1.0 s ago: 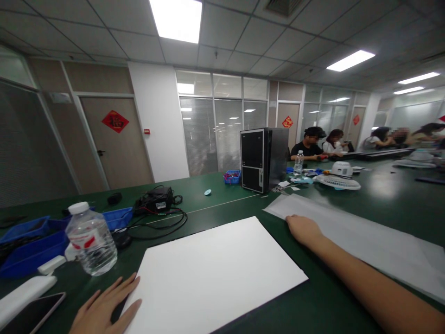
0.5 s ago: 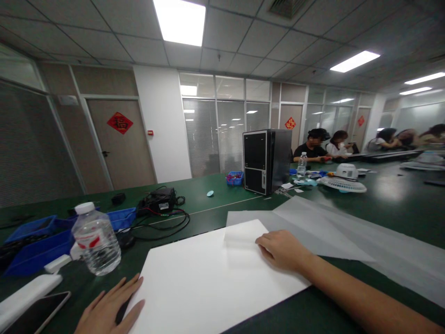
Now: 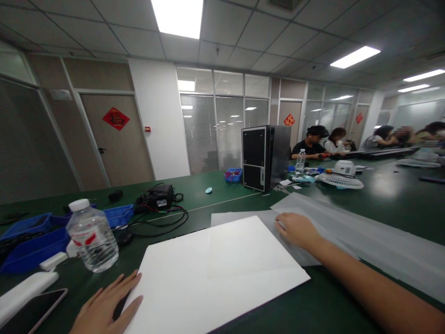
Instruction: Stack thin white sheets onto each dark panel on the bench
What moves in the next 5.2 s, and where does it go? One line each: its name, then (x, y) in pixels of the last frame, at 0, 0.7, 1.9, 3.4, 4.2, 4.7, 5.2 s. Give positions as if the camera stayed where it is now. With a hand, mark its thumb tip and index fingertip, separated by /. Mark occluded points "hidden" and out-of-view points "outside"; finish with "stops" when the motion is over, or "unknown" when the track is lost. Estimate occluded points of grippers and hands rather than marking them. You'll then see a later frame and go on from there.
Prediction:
translucent white sheet: (275, 239) (232, 265) (215, 271) (204, 277) (204, 277) hidden hidden
translucent white sheet: (369, 237) (369, 237) (369, 237) (343, 234) (272, 243) (251, 259) (229, 274)
right hand: (277, 224)/(277, 224) (255, 247)/(257, 245) (255, 249)/(248, 233) (284, 214)/(280, 205) (285, 222)/(287, 216) (280, 224)/(282, 217) (273, 230)/(267, 224)

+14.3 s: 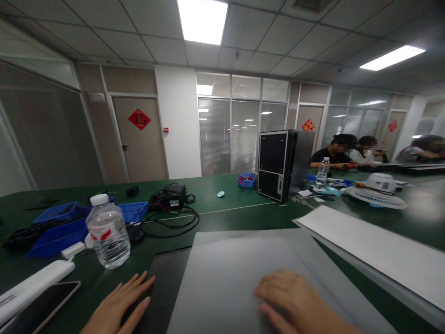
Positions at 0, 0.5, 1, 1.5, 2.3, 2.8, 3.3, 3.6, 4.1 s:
translucent white sheet: (264, 288) (234, 288) (234, 287) (162, 292) (162, 292) (162, 292) hidden hidden hidden
translucent white sheet: (375, 248) (375, 248) (375, 248) (376, 251) (256, 281) (243, 284) (228, 290) (230, 289) (232, 288)
right hand: (264, 308)/(253, 298) (273, 298)/(264, 302) (295, 250)/(287, 237) (330, 242)/(330, 239) outside/(257, 317) (278, 271)/(272, 259) (269, 297)/(258, 284) (270, 294)/(257, 276) (322, 239)/(327, 227)

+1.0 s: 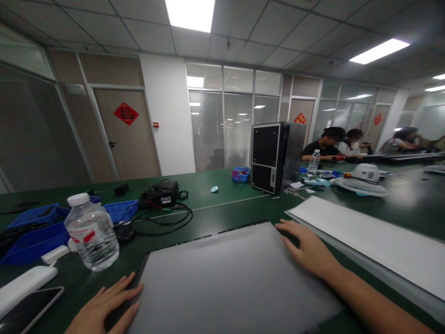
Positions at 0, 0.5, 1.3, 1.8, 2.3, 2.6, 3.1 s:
translucent white sheet: (226, 283) (149, 294) (149, 294) (149, 294) hidden hidden hidden
translucent white sheet: (369, 237) (363, 238) (247, 277) (235, 279) (221, 286) (223, 284) (225, 283)
left hand: (132, 306)/(138, 290) (129, 305)/(135, 280) (132, 307)/(138, 283) (131, 306)/(139, 281) (131, 307)/(139, 283) (132, 306)/(139, 289) (132, 304)/(140, 278)
right hand: (287, 242)/(279, 229) (321, 231)/(321, 229) (250, 332)/(249, 312) (270, 264)/(264, 252) (261, 290)/(250, 278) (262, 287)/(250, 270) (313, 229)/(318, 217)

